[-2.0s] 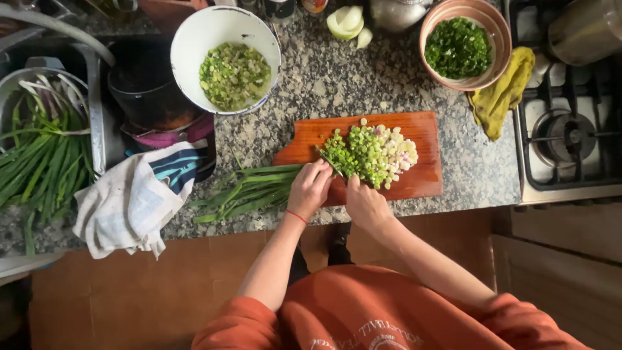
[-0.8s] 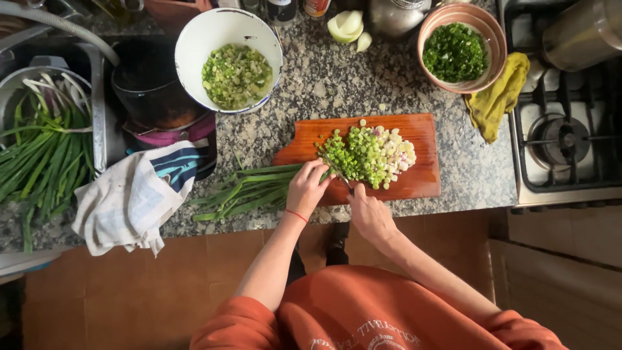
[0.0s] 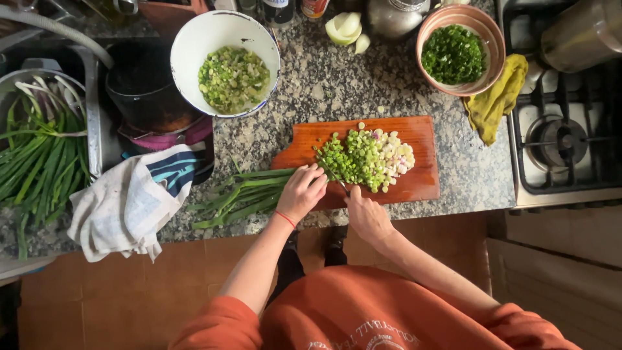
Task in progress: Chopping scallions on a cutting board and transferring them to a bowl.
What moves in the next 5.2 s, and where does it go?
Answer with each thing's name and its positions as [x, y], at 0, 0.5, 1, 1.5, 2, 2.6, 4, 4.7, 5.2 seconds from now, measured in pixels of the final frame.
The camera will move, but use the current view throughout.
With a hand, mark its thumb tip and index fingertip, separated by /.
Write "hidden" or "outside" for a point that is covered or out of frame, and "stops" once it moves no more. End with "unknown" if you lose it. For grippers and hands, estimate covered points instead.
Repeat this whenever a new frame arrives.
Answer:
small kitchen knife: [341, 183] [340, 184] [350, 191] [338, 183] [345, 188] [340, 185] [340, 187] [350, 192] [340, 188]
right hand: [347, 201]/[358, 199] [346, 202]/[357, 201] [358, 207]/[364, 203] [346, 201]/[356, 204] [351, 204]/[362, 205] [349, 202]/[358, 201] [347, 204]/[357, 202] [359, 212]/[369, 205] [345, 203]/[355, 201]

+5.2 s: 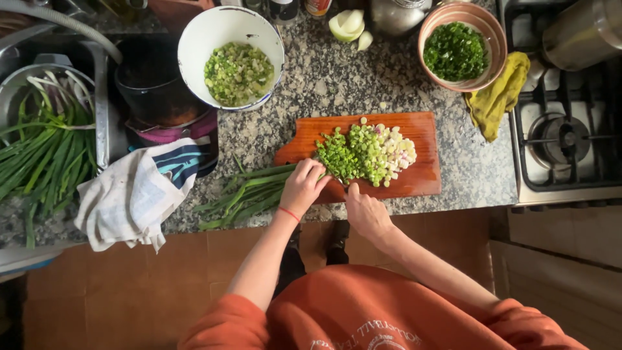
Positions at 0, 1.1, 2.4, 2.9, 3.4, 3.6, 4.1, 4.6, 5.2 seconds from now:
small kitchen knife: [342, 182] [342, 181] [348, 180] [350, 182] [335, 169] [352, 187] [347, 181] [352, 190] [342, 181]
right hand: [347, 197]/[357, 196] [349, 198]/[359, 197] [355, 195]/[365, 194] [356, 196]/[366, 195] [345, 188]/[355, 189] [364, 206]/[372, 205] [352, 198]/[362, 197] [362, 210]/[372, 209] [347, 197]/[358, 194]

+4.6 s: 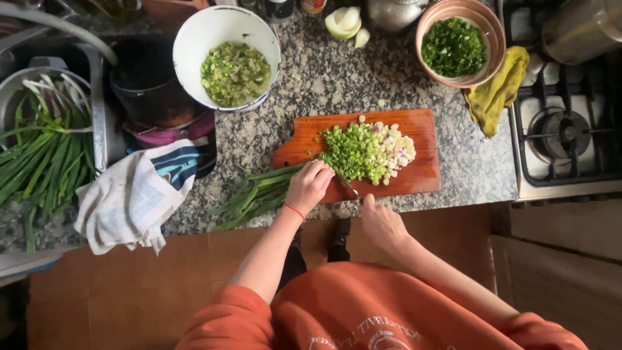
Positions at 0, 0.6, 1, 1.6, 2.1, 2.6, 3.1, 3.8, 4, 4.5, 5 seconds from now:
small kitchen knife: [351, 189] [341, 180] [349, 187] [340, 178] [352, 187] [339, 180] [347, 183] [345, 182] [343, 186] stops
right hand: [362, 208]/[372, 207] [347, 195]/[357, 193] [357, 206]/[367, 203] [346, 196]/[357, 195] [356, 201]/[367, 200] [347, 196]/[356, 195] [353, 195]/[363, 193] [353, 205]/[363, 203] [349, 204]/[359, 200] [348, 203]/[359, 201] [353, 209]/[361, 206]

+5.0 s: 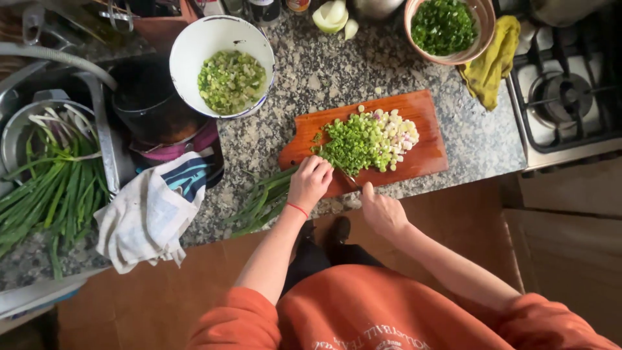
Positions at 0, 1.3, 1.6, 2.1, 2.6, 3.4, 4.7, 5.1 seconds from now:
small kitchen knife: [352, 180] [349, 180] [343, 175] [348, 183] [341, 177] [341, 172] [345, 172] [340, 170]
right hand: [364, 198]/[371, 194] [359, 199]/[369, 197] [351, 192]/[361, 188] [361, 202]/[368, 198] [348, 193]/[358, 190] [352, 195]/[362, 191] [356, 194]/[366, 193] [351, 191]/[360, 187]

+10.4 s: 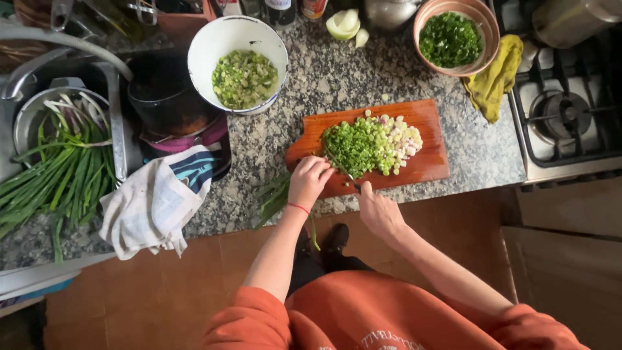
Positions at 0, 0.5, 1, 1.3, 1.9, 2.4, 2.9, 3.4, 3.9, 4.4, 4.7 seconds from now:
small kitchen knife: [350, 178] [340, 173] [345, 176] [344, 177] [349, 181] [337, 175] [345, 178] [329, 169] [339, 179] [339, 179] [328, 170]
right hand: [358, 196]/[368, 194] [347, 191]/[357, 187] [352, 194]/[362, 192] [350, 195]/[360, 193] [356, 196]/[366, 196] [345, 194]/[354, 191] [351, 195]/[361, 192] [340, 190]/[350, 188] [346, 197]/[357, 192] [347, 199]/[357, 190] [347, 195]/[351, 189]

